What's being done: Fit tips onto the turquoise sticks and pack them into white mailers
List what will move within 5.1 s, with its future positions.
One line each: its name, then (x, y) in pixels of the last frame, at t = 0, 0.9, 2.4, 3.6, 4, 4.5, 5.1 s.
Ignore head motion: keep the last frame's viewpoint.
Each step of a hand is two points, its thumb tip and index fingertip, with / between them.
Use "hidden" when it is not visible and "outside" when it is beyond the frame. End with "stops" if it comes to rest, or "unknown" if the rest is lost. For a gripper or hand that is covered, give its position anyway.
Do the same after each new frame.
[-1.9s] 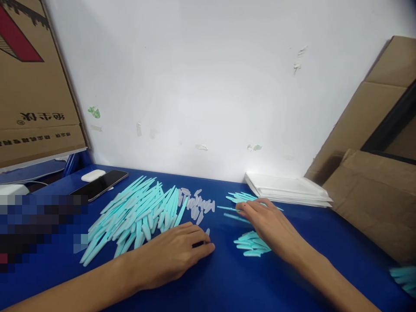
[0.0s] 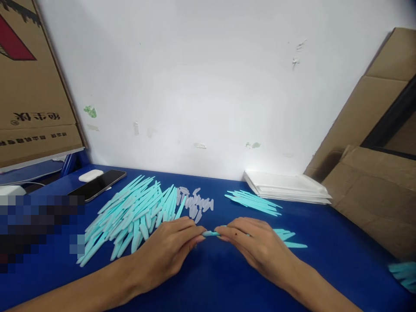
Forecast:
turquoise plastic stick: (213, 233) (172, 187) (172, 201) stops
turquoise plastic stick: (231, 228) (231, 228) (225, 223) (215, 227) (212, 234) (212, 237) (217, 229)
translucent tip cap: hidden (198, 218) (199, 217) (207, 228) (207, 234) (209, 237) (204, 229)
left hand: (200, 238)/(210, 236) (169, 206)/(171, 210) (196, 242)/(206, 227) (197, 234)/(212, 222) (201, 240)/(216, 227) (202, 241)/(218, 231) (196, 229)/(209, 228)
right hand: (225, 237)/(217, 233) (244, 210)/(235, 204) (238, 222)/(225, 221) (235, 228)/(219, 223) (229, 238)/(216, 236) (226, 240)/(217, 242) (235, 229)/(236, 243)

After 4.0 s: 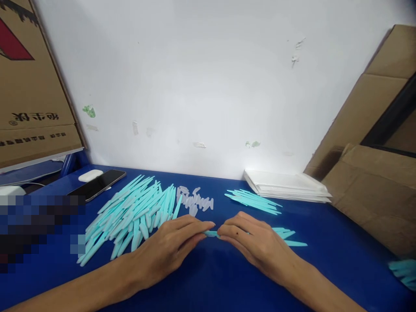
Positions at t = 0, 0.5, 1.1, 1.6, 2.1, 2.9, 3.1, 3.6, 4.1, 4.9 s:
turquoise plastic stick: (212, 233) (212, 237) (217, 229) (205, 194) (178, 207) (174, 232) (174, 234) (177, 224) hidden hidden
left hand: (201, 239)/(216, 226) (202, 241)/(218, 230) (195, 229)/(209, 227) (187, 225)/(205, 216) (172, 216)/(169, 226) (175, 215)/(175, 217) (175, 214)/(174, 216) (186, 220)/(187, 204) (181, 220)/(185, 203) (178, 219)/(194, 203)
right hand: (229, 237)/(216, 235) (226, 239)/(217, 242) (235, 228)/(236, 242) (233, 218)/(226, 206) (236, 219)/(226, 213) (233, 222)/(225, 220) (233, 223)/(225, 221) (232, 223)/(225, 221) (232, 225)/(225, 224) (231, 227)/(223, 227)

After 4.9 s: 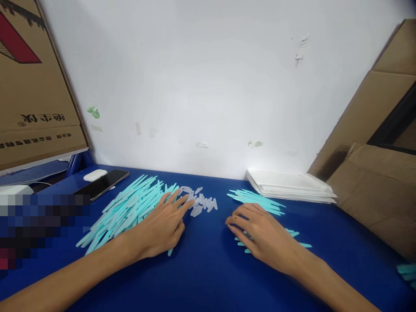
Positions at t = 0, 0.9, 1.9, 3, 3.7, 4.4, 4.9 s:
turquoise plastic stick: hidden hidden hidden (232, 220) (227, 218) (216, 226) (217, 227)
translucent tip cap: hidden hidden hidden hidden (202, 215) (208, 226) (209, 225)
left hand: (181, 219)/(197, 202) (173, 221)/(201, 207) (190, 215)/(199, 206) (186, 211)/(197, 210) (195, 217)/(206, 215) (202, 229)/(214, 226) (201, 228)/(214, 223)
right hand: (234, 226)/(226, 226) (233, 229)/(227, 228) (238, 220)/(241, 225) (237, 222)/(226, 216) (236, 226)/(225, 217) (229, 232)/(218, 225) (226, 235)/(215, 219)

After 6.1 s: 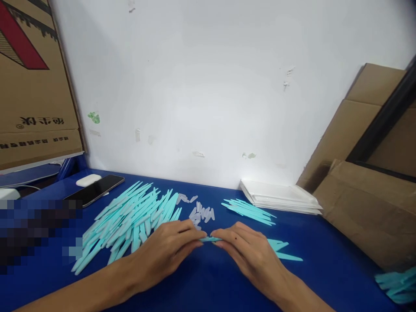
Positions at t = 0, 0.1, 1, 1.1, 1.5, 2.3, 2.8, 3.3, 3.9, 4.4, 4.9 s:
turquoise plastic stick: (210, 239) (208, 249) (175, 205) (175, 205) hidden hidden hidden hidden hidden hidden hidden
turquoise plastic stick: hidden hidden hidden hidden (236, 216) (226, 212) (211, 228) (209, 239) (186, 197) (186, 211) (180, 214)
left hand: (199, 243)/(212, 236) (199, 251)/(214, 244) (171, 219)/(171, 227) (171, 222)/(169, 229) (185, 231)/(186, 232) (182, 232)/(188, 238) (184, 231)/(194, 231) (196, 239)/(205, 239) (180, 218)/(190, 212) (179, 231)/(182, 234) (179, 229)/(175, 241)
right hand: (222, 244)/(211, 236) (221, 251)/(209, 244) (243, 213)/(237, 208) (244, 215)/(238, 209) (244, 216)/(241, 216) (235, 219)/(230, 215) (231, 231)/(219, 228) (225, 242)/(216, 241) (234, 222)/(226, 210) (233, 223)/(226, 221) (245, 212)/(238, 209)

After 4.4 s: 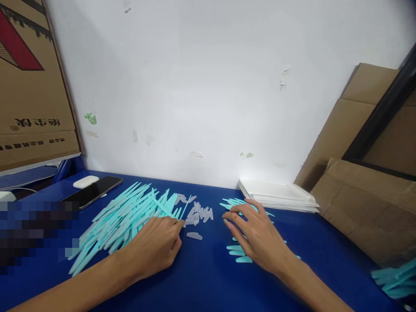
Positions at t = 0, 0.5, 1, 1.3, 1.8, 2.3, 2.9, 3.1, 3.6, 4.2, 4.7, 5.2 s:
turquoise plastic stick: (183, 211) (177, 214) (188, 233) stops
turquoise plastic stick: hidden hidden hidden hidden (216, 220) (209, 234) (211, 237) (205, 218) (196, 244) stops
turquoise plastic stick: hidden hidden hidden hidden hidden hidden hidden hidden hidden hidden (249, 242) (245, 233)
translucent tip cap: (194, 236) (194, 236) (198, 237) (198, 243) (197, 230) (198, 232) (193, 246) (191, 250) (187, 260) stops
left hand: (177, 232)/(180, 234) (177, 229)/(174, 241) (191, 245)/(199, 234) (188, 241)/(197, 245) (189, 232)/(196, 228) (192, 235)/(201, 229) (192, 244)/(208, 238) (190, 246)/(209, 237) (187, 232)/(191, 218) (174, 218)/(180, 220) (169, 205)/(178, 206) (179, 199)/(181, 202)
right hand: (230, 223)/(224, 220) (242, 211)/(236, 209) (247, 212)/(237, 210) (244, 212)/(236, 209) (230, 226)/(221, 220) (224, 238)/(213, 233) (220, 239)/(212, 232) (231, 223)/(221, 216) (233, 220)/(224, 214) (235, 219)/(228, 212) (252, 243)/(248, 239) (246, 233)/(249, 235)

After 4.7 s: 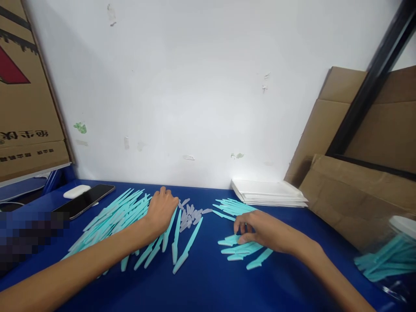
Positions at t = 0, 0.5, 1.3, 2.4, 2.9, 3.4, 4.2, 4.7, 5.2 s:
turquoise plastic stick: (225, 216) (225, 216) (211, 223) (203, 231) (203, 240) (181, 198) hidden hidden hidden
turquoise plastic stick: (231, 239) (227, 231) (209, 231) (209, 231) (216, 223) (221, 217) (216, 225) (218, 217) (208, 225)
translucent tip cap: hidden hidden (191, 216) (196, 231) (200, 241) hidden hidden hidden hidden
translucent tip cap: hidden hidden hidden hidden hidden hidden hidden (192, 210) (200, 225)
left hand: (160, 210)/(170, 210) (171, 203)/(173, 206) (186, 219)/(193, 216) (195, 228)/(198, 240) (197, 240)/(205, 244) (173, 210)/(174, 213) (176, 203)/(178, 208) (188, 210)/(190, 209) (195, 227)/(202, 225)
right hand: (240, 241)/(237, 238) (235, 231)/(238, 233) (222, 225)/(218, 226) (217, 232)/(211, 231) (212, 240)/(205, 238) (228, 214)/(227, 212) (222, 222)/(219, 222) (224, 220)/(216, 215) (219, 227)/(210, 223)

